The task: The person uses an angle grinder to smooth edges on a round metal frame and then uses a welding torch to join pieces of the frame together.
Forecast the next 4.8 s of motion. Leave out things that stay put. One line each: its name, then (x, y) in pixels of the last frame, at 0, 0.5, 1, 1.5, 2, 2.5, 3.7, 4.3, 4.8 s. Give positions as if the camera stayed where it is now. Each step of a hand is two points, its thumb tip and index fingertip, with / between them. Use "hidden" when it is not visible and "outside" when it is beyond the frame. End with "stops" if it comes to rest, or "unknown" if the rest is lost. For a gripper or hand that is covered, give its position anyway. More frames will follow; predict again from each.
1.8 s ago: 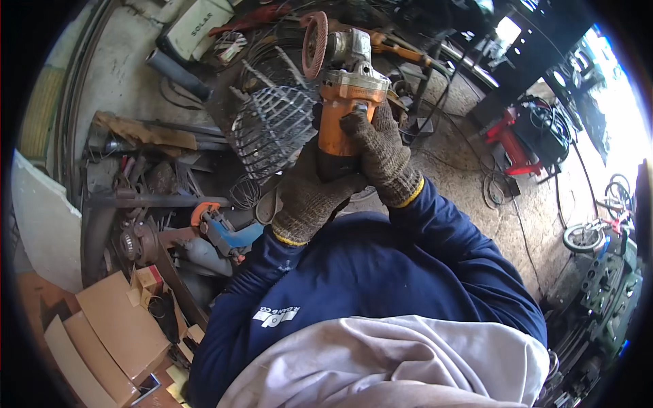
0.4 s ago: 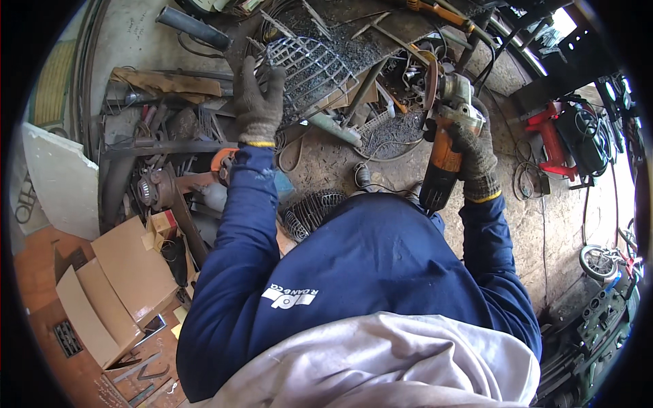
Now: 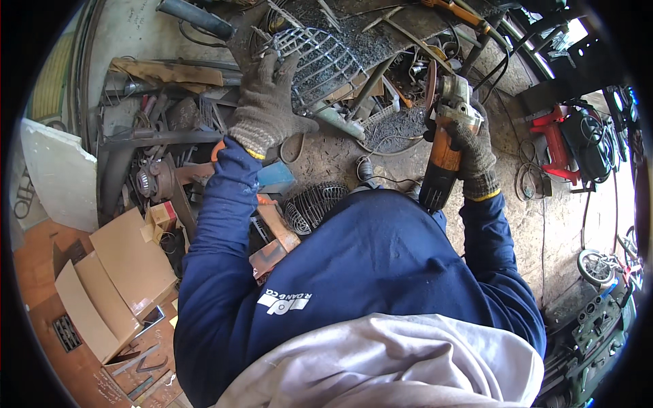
orange angle grinder: (450, 128) (444, 131) (431, 131) (406, 136) (412, 133) (411, 133) (383, 139) (377, 137) (375, 132)
round metal wire frame: (311, 63) (317, 64) (311, 99) (313, 98) (315, 93) (312, 97) (306, 101) stops
left hand: (311, 120)/(295, 52) (302, 107)/(288, 32) (280, 115)/(287, 104) (295, 103)/(265, 82) (312, 97)/(280, 66) (309, 122)/(285, 68) (287, 95)/(264, 66) stops
right hand: (448, 125)/(462, 98) (443, 133)/(454, 105) (421, 135)/(436, 107) (394, 143)/(410, 113) (397, 144)/(416, 115) (398, 143)/(415, 117) (370, 152)/(387, 123) (363, 155)/(385, 120) (364, 153)/(383, 116)

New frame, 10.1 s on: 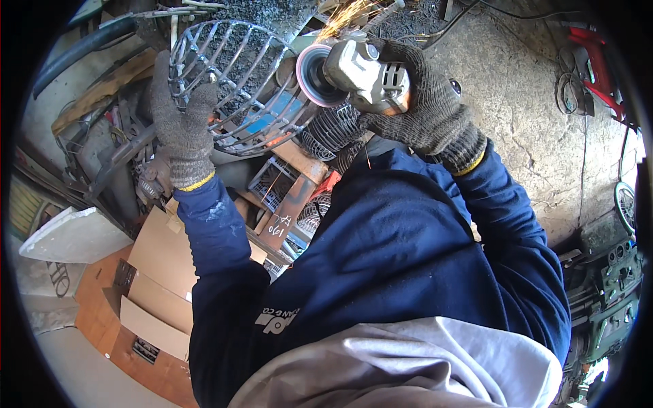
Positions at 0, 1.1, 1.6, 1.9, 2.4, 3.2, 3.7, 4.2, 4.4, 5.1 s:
orange angle grinder: (377, 83) (388, 84) (379, 78) (379, 74) (379, 76) (379, 76) (378, 77) (379, 78) (378, 77) (386, 74)
right hand: (363, 117)/(379, 44) (377, 124)/(390, 48) (370, 119)/(380, 44) (368, 115)/(376, 44) (372, 116)/(378, 46) (369, 121)/(379, 40) (368, 121)/(377, 42) (367, 123)/(376, 43) (369, 121)/(378, 42) (380, 111)/(386, 42)

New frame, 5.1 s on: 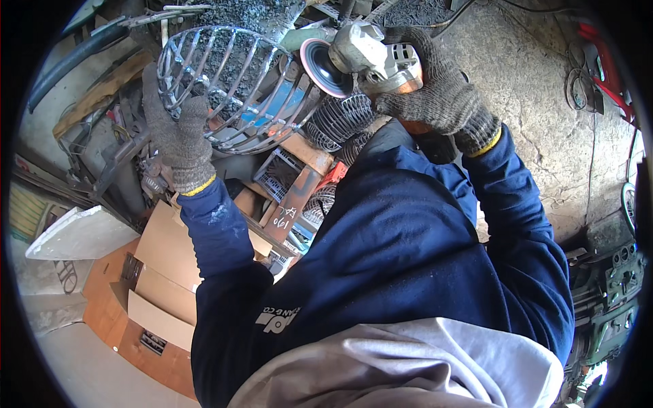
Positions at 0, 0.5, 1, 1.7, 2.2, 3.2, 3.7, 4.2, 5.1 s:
orange angle grinder: (386, 69) (378, 66) (378, 65) (376, 72) (393, 74) (373, 62) (376, 60) (369, 83) (365, 83)
right hand: (379, 109)/(385, 35) (370, 108)/(374, 38) (374, 105)/(376, 34) (372, 114)/(374, 34) (388, 112)/(394, 40) (375, 88)/(347, 35) (375, 91)/(349, 35) (358, 129)/(358, 57) (359, 126)/(365, 42)

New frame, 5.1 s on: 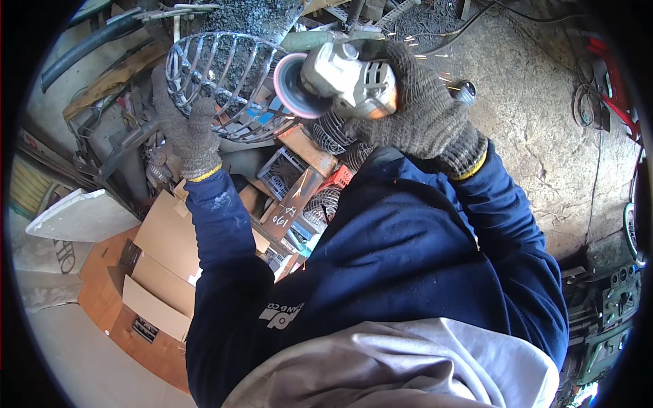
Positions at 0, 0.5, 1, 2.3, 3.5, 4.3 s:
orange angle grinder: (360, 86) (377, 93) (359, 95) (363, 79) (376, 86) (369, 99)
left hand: (208, 101)/(174, 62) (207, 101)/(165, 65) (207, 96)/(164, 63) (213, 98)/(170, 63) (201, 92)/(163, 60) (200, 90)/(164, 59)
right hand: (353, 127)/(363, 46) (360, 128)/(375, 60) (347, 135)/(359, 57) (358, 124)/(368, 42) (366, 124)/(377, 50) (356, 144)/(366, 74)

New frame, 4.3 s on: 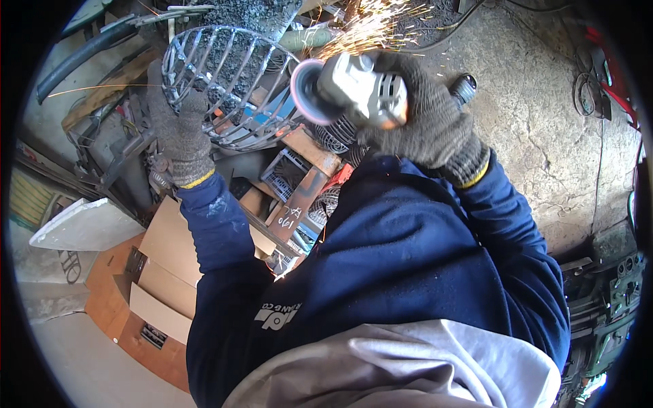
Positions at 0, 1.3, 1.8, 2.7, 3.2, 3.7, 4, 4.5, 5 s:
orange angle grinder: (373, 94) (383, 108) (385, 107) (383, 107) (378, 104) (380, 105) (380, 104) (382, 108) (381, 110)
right hand: (362, 140)/(369, 69) (369, 143)/(388, 77) stops

